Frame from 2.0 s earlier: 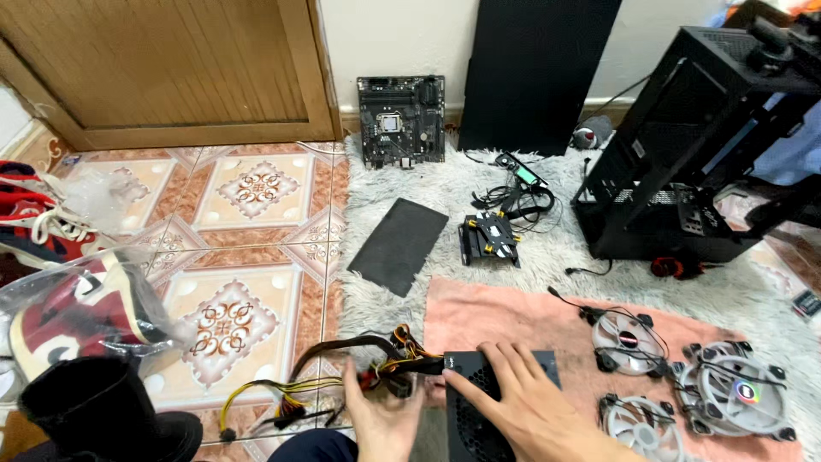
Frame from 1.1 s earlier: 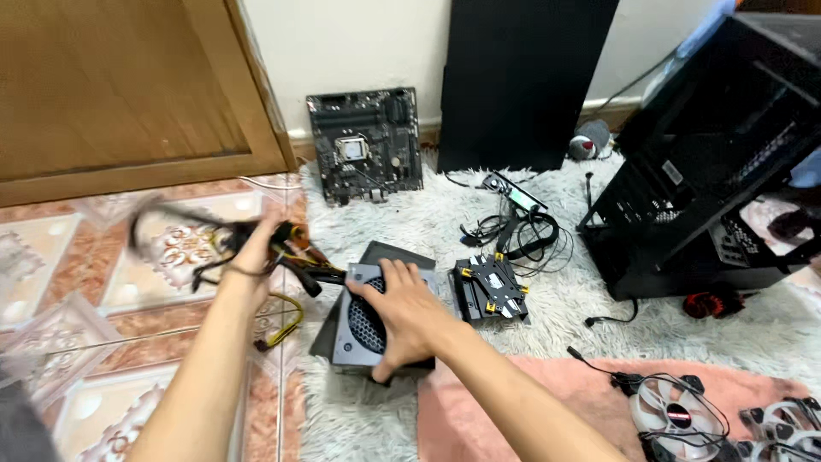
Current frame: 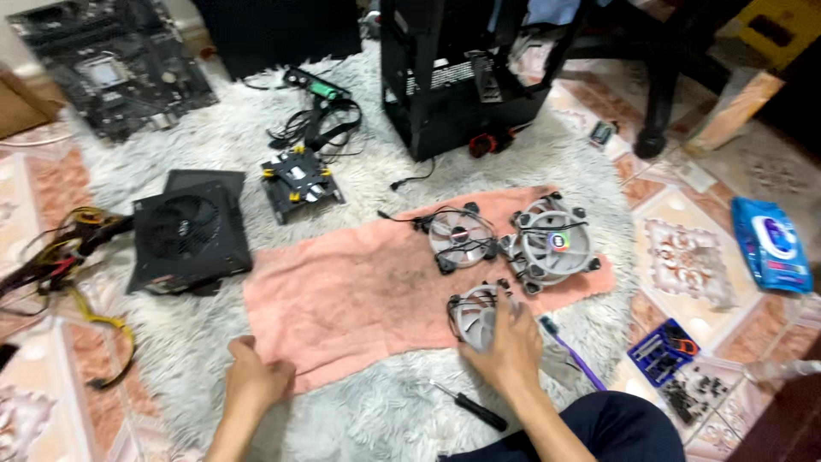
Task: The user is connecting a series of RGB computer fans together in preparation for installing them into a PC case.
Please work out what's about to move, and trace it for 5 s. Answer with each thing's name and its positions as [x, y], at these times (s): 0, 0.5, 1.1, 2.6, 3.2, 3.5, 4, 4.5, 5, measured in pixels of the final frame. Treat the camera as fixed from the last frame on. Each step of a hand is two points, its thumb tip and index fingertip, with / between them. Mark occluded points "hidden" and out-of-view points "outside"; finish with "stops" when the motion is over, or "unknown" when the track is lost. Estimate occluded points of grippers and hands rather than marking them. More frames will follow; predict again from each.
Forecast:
white fan with rainbow hub sticker: [485, 318] [365, 295] [361, 309] [347, 312] [354, 308] [356, 307] [374, 315] [372, 356] [376, 398]
left hand: [285, 366]/[250, 345] [287, 381]/[258, 360] [327, 393]/[304, 318] [305, 317]/[312, 306] [317, 323]/[315, 306] [318, 322]/[316, 309] [322, 326]/[326, 307] [314, 312]/[345, 348] [337, 351]/[339, 335]
right hand: [459, 348]/[501, 287] [336, 339]/[367, 255] [342, 347]/[355, 290] [375, 354]/[378, 341] [405, 341]/[410, 309] [400, 343]/[399, 317] [417, 326]/[420, 295] [412, 346]/[406, 322] [410, 368]/[400, 342]

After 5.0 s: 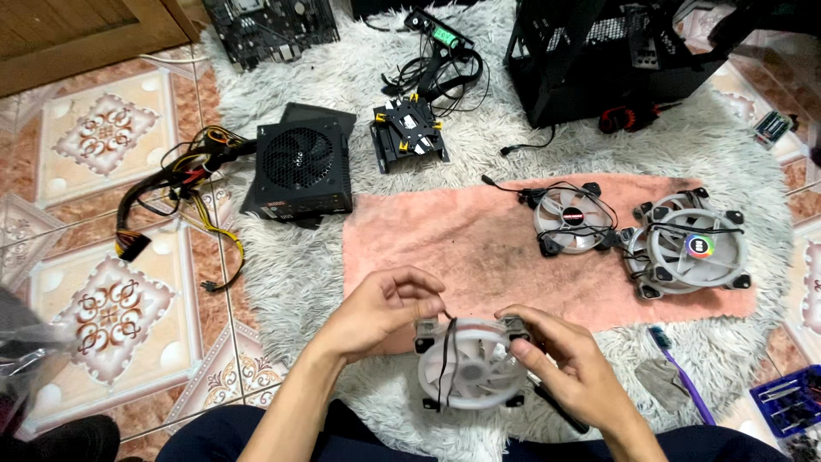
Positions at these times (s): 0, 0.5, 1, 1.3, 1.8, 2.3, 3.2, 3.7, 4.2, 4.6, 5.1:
white fan with rainbow hub sticker: [470, 364] [499, 336] [514, 456] outside [560, 419] [593, 379] [522, 358] [544, 363] [534, 282] [526, 280] [527, 340]
left hand: [438, 308]/[440, 292] [384, 307]/[385, 292] [384, 355]/[404, 331] outside [438, 437]/[436, 373] [242, 374]/[229, 325] [457, 367]/[454, 337] [433, 374]/[443, 329] [350, 319]/[367, 264] [294, 281]/[304, 249] [412, 333]/[401, 327]
right hand: [514, 345]/[503, 314] [556, 376]/[527, 351] outside outside outside/[620, 447] [674, 413]/[661, 363] [605, 408]/[594, 364] [579, 372]/[543, 345] [543, 277]/[545, 271] [555, 250]/[548, 246] [556, 338]/[556, 284]

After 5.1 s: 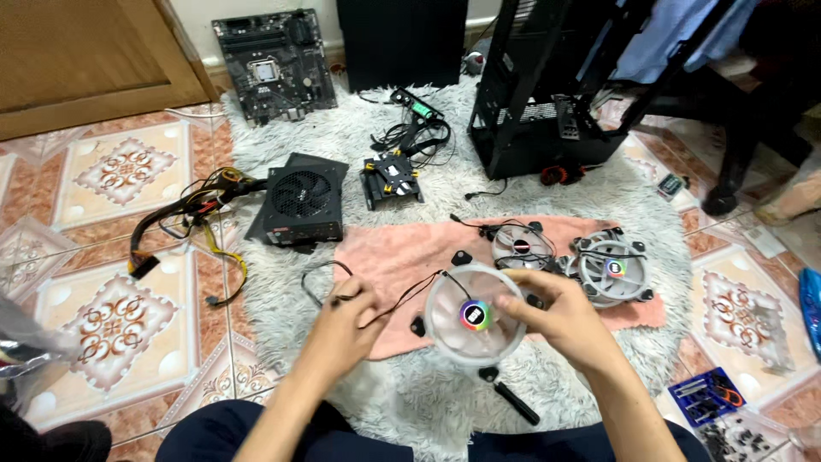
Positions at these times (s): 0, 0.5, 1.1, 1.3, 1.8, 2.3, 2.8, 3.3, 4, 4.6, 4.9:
white fan with rainbow hub sticker: [473, 316] [561, 226] [487, 256] [486, 290] [501, 298] [483, 250] [462, 265] [446, 312] [383, 252] stops
translucent fan with red-black hub sticker: [520, 245] [520, 245] [520, 245] [520, 245] [520, 245] [520, 245] [520, 245] [520, 245] [520, 245] [518, 243] [501, 248]
left hand: [389, 324]/[380, 318] [363, 249]/[361, 248] [339, 238]/[339, 248] [340, 286]/[342, 276] [306, 241]/[309, 232] [318, 252]/[314, 242] [276, 291]/[298, 251] [221, 224]/[208, 197] [239, 233]/[235, 223] [323, 261]/[318, 259] [434, 285]/[431, 269]
right hand: [490, 305]/[492, 273] [557, 219]/[534, 213] [497, 240]/[501, 244] [479, 255]/[488, 257] [534, 261]/[513, 264] [506, 233]/[523, 235] [478, 226]/[475, 231] [469, 312]/[464, 317] [437, 268]/[438, 278] [492, 255]/[534, 210] [474, 267]/[528, 211]

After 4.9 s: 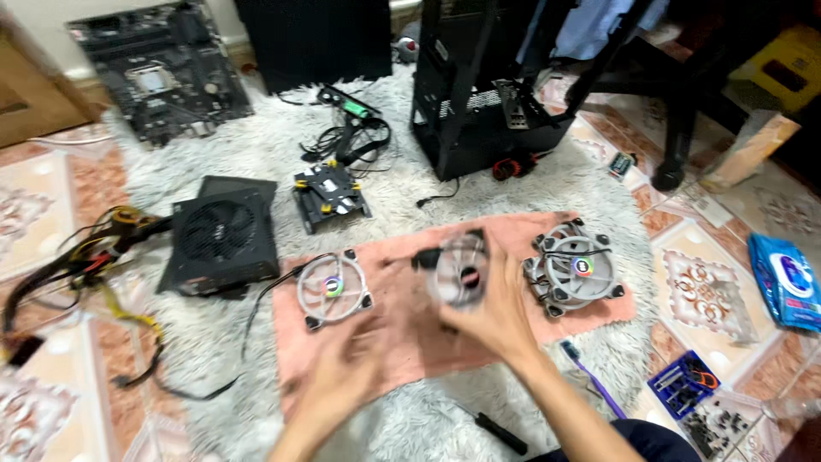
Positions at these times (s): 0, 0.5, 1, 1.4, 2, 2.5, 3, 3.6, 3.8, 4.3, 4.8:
translucent fan with red-black hub sticker: [462, 273] [403, 423] [310, 421] outside [476, 373] [484, 361] [449, 383] [433, 372] [433, 373] [441, 374] [442, 379]
left hand: [389, 337]/[384, 311] [434, 447]/[428, 380] [286, 327]/[345, 310] [333, 358]/[398, 345] outside outside [425, 383]/[440, 390] [405, 371]/[419, 374] [406, 375]/[420, 366] [408, 375]/[422, 371] [412, 381]/[421, 357]
right hand: [434, 304]/[487, 227] [429, 392]/[436, 354] [573, 412]/[522, 437] [488, 391]/[460, 376] [519, 330]/[524, 348] [499, 291]/[506, 307] [508, 326]/[492, 349] [481, 369]/[478, 324] [480, 367]/[480, 326] [488, 372]/[481, 339] [482, 374]/[482, 340]

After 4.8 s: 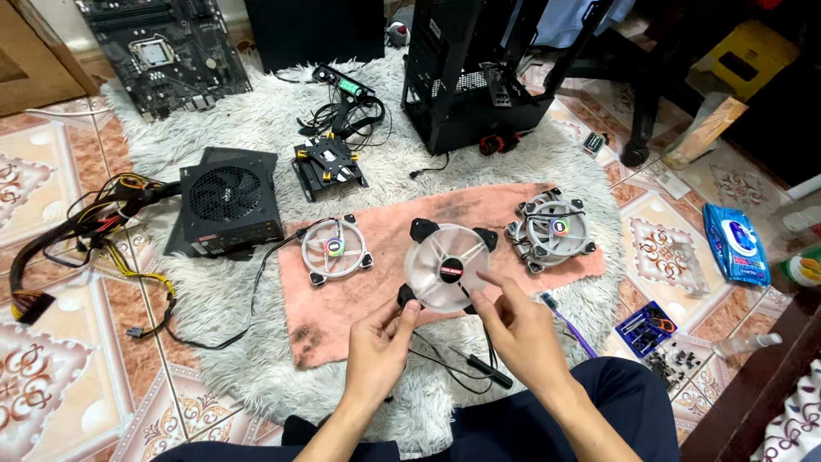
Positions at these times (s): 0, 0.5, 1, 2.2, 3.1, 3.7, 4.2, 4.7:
translucent fan with red-black hub sticker: [450, 269] [458, 280] [476, 302] [483, 309] [476, 295] [413, 254] [313, 207] [336, 230]
left hand: [416, 306]/[422, 290] [411, 317]/[415, 285] [413, 333]/[435, 313] [416, 336]/[439, 319] [413, 319]/[420, 294] [377, 287]/[386, 296] [278, 248]/[297, 250] [284, 253]/[299, 246]
right hand: [476, 298]/[475, 272] [515, 295]/[507, 289] [524, 337]/[505, 303] [531, 327]/[505, 329] [572, 306]/[558, 270] [458, 320]/[423, 322] [531, 328]/[506, 307] [589, 337]/[570, 332]

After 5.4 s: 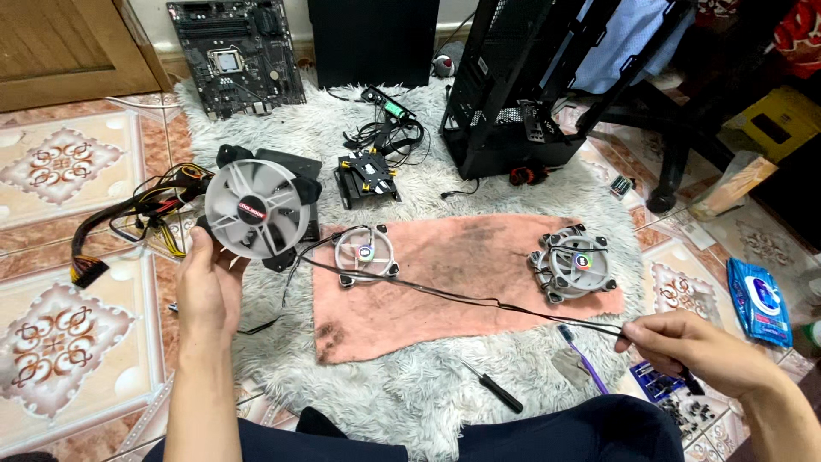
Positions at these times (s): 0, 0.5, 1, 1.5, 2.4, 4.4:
translucent fan with red-black hub sticker: [253, 209] [318, 237] [368, 254] [367, 247] stops
white fan with rainbow hub sticker: [580, 262] [580, 262] [580, 262] [583, 255] [712, 232] hidden
left hand: [196, 228]/[224, 212] [264, 240]/[282, 246] [344, 226]/[339, 238] [335, 222]/[327, 229] [411, 313]/[413, 304] [367, 291]/[368, 285]
right hand: [623, 329]/[624, 365] [615, 285]/[588, 283] [445, 192]/[438, 184] [524, 235]/[547, 214] [734, 256]/[710, 211] unknown

